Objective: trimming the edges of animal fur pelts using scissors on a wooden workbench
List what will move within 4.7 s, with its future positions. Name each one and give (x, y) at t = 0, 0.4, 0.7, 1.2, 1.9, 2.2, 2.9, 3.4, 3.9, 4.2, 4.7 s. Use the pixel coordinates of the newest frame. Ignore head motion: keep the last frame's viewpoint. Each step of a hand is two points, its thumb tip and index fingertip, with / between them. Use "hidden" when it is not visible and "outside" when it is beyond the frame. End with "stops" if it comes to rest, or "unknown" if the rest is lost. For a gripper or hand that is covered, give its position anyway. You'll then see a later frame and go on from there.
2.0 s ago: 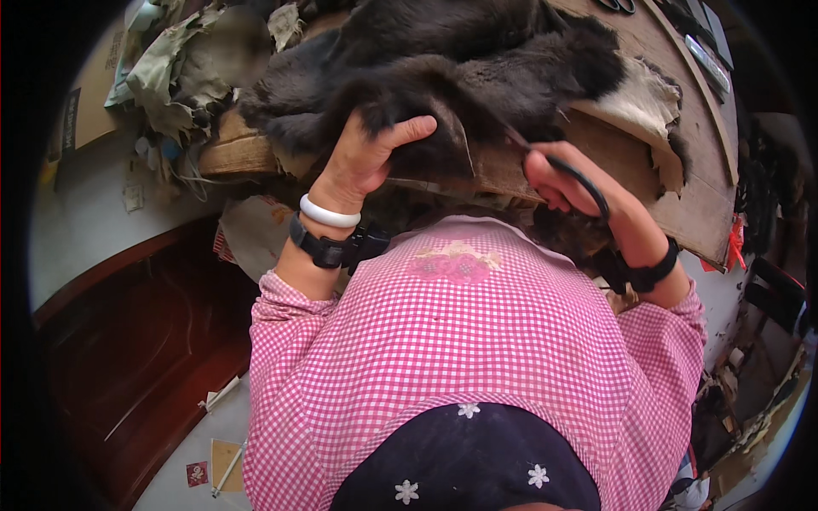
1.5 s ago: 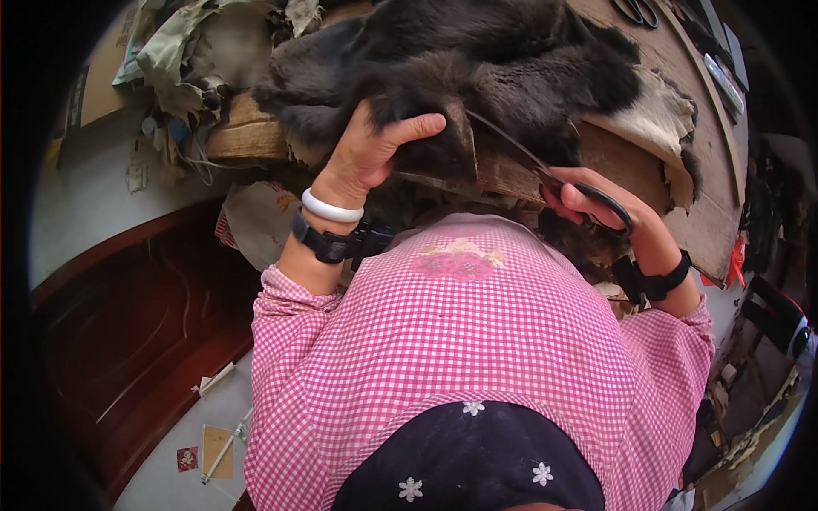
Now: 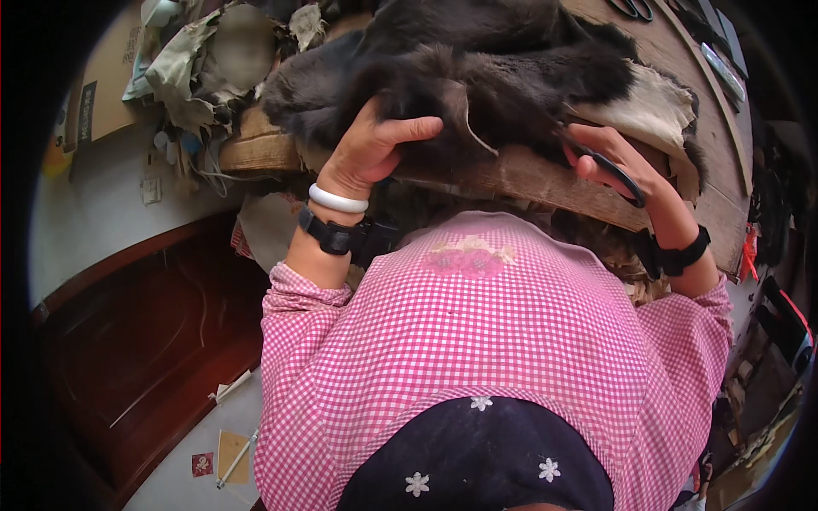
dark fur pelt with cream underside: (460, 74) (499, 56) (505, 57) (506, 53) (497, 59) (504, 57) (495, 55) stops
large black-handled scissors: (578, 151) (578, 89) (588, 92) (598, 172) (598, 185) (598, 189) (578, 163) (576, 164) (584, 178) (567, 163) (569, 172)
left hand: (441, 124)/(448, 89) (496, 86)/(500, 49) (512, 98)/(514, 61) (509, 89)/(508, 58) (511, 104)/(512, 68) (514, 103)/(515, 67) (515, 116)/(516, 77) (516, 115)/(516, 81) (499, 101)/(492, 63) (505, 114)/(502, 74) (508, 119)/(505, 82)
right hand: (579, 173)/(583, 160) (541, 120)/(557, 102) (555, 116)/(573, 110) (622, 213)/(588, 190) (608, 204)/(597, 214) (604, 203)/(594, 220) (581, 183)/(587, 193) (579, 180)/(585, 195) (582, 191)/(591, 203) (565, 178)/(575, 186) (561, 182)/(576, 194)

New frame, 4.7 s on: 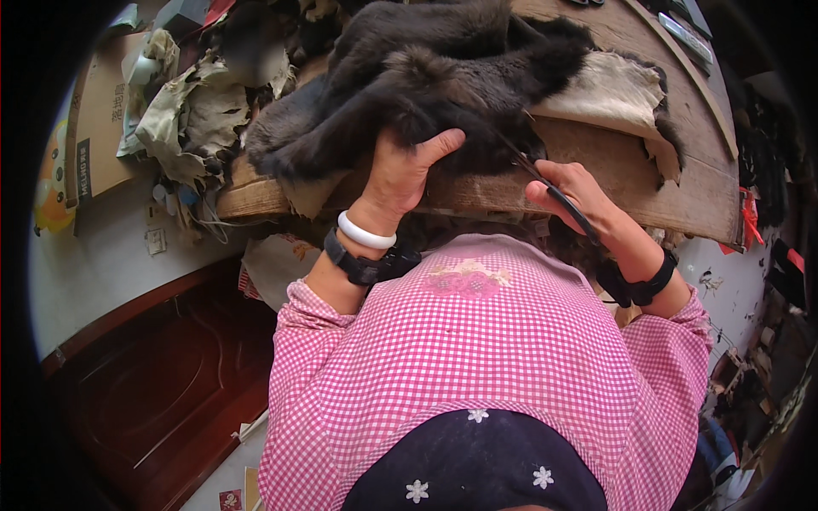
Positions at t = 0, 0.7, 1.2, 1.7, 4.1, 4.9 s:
dark fur pelt with cream underside: (437, 79) (440, 82) (441, 81) (442, 79) (421, 96) (416, 102)
large black-handled scissors: (537, 176) (529, 168) (524, 160) (518, 156) (657, 176) (657, 176)
left hand: (463, 137)/(456, 101) (463, 140)/(461, 113) (458, 142)/(457, 113) (456, 146)/(456, 112) (372, 155)/(359, 108) (358, 167)/(346, 120)
right hand: (526, 188)/(551, 196) (510, 182)/(541, 183) (506, 175)/(538, 178) (496, 170)/(531, 168) (532, 97)/(534, 102) (514, 117)/(515, 100)

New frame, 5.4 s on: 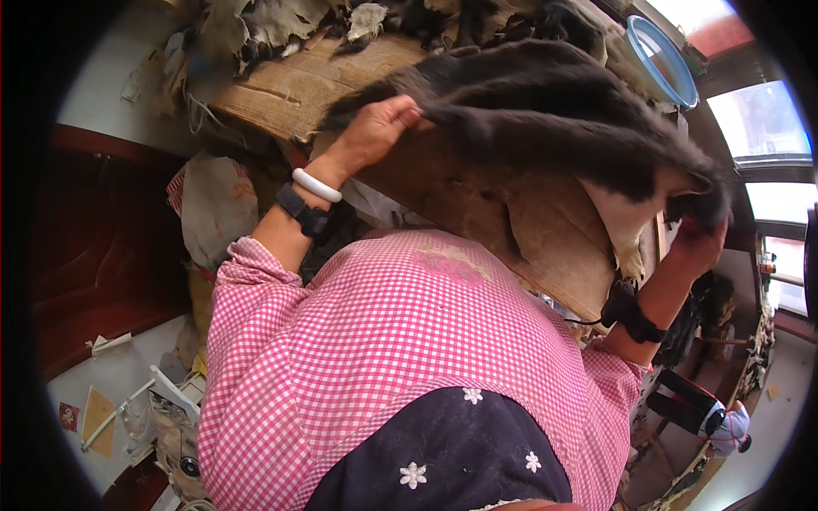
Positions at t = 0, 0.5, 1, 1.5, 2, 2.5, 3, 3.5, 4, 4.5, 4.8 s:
dark fur pelt with cream underside: (543, 118) (539, 119) (438, 129) (446, 123) (484, 113) (453, 142) (430, 166) (449, 163) (452, 165) (499, 123) (485, 123)
left hand: (420, 116)/(417, 123) (446, 163)/(448, 120) (352, 95)/(336, 76) (360, 91)/(350, 84) (311, 28)/(303, 24) (291, 70)/(285, 63) (308, 96)/(297, 67) (299, 101)/(283, 80) (285, 101)/(269, 93) outside (290, 29)/(282, 22)
right hand: (723, 212)/(718, 192) (623, 88)/(621, 45) (516, 208)/(526, 169) (551, 146)/(546, 138) (644, 191)/(655, 185) (585, 231)/(588, 223) (574, 199)/(586, 179) (563, 237)/(571, 228) (578, 220)/(587, 212) (680, 197)/(687, 202) (606, 234)/(609, 231)

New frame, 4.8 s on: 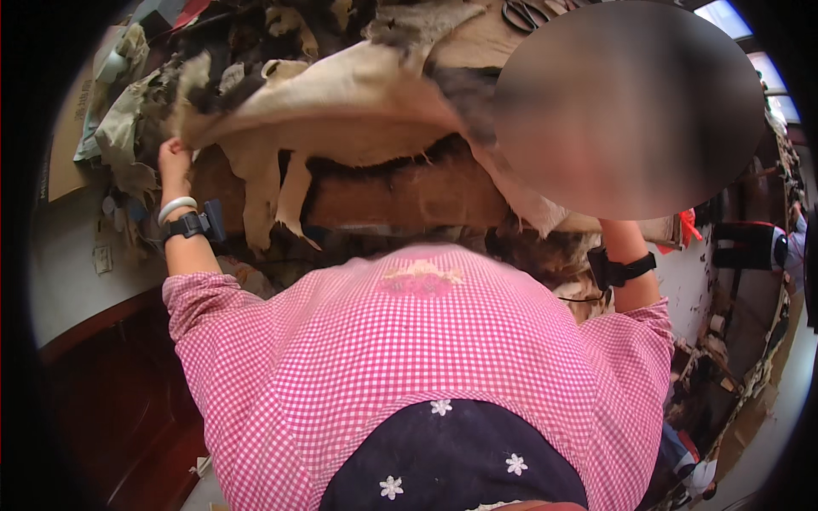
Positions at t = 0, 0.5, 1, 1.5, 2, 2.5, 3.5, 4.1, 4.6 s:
dark fur pelt with cream underside: (383, 109) (404, 125) (409, 123) (424, 127) (441, 143) (454, 151) stops
large black-handled scissors: (615, 165) (615, 165) (615, 165) (615, 165) (615, 165) (620, 165) (565, 238) (578, 252) (545, 244)
left hand: (183, 137)/(174, 135) (392, 146)/(411, 123) (417, 154)/(438, 132) (402, 148)/(418, 126) (482, 200)/(480, 199) (471, 231)/(469, 222) (485, 215)/(486, 207) (488, 216)/(482, 221) (491, 216)/(485, 225)
right hand: (571, 145)/(573, 141) (532, 153)/(528, 139) (506, 179)/(498, 141) (530, 205)/(523, 183) (546, 210)/(544, 183) (623, 179)/(634, 173) (569, 236)/(564, 252) (586, 251)/(583, 267) (551, 238)/(537, 262)

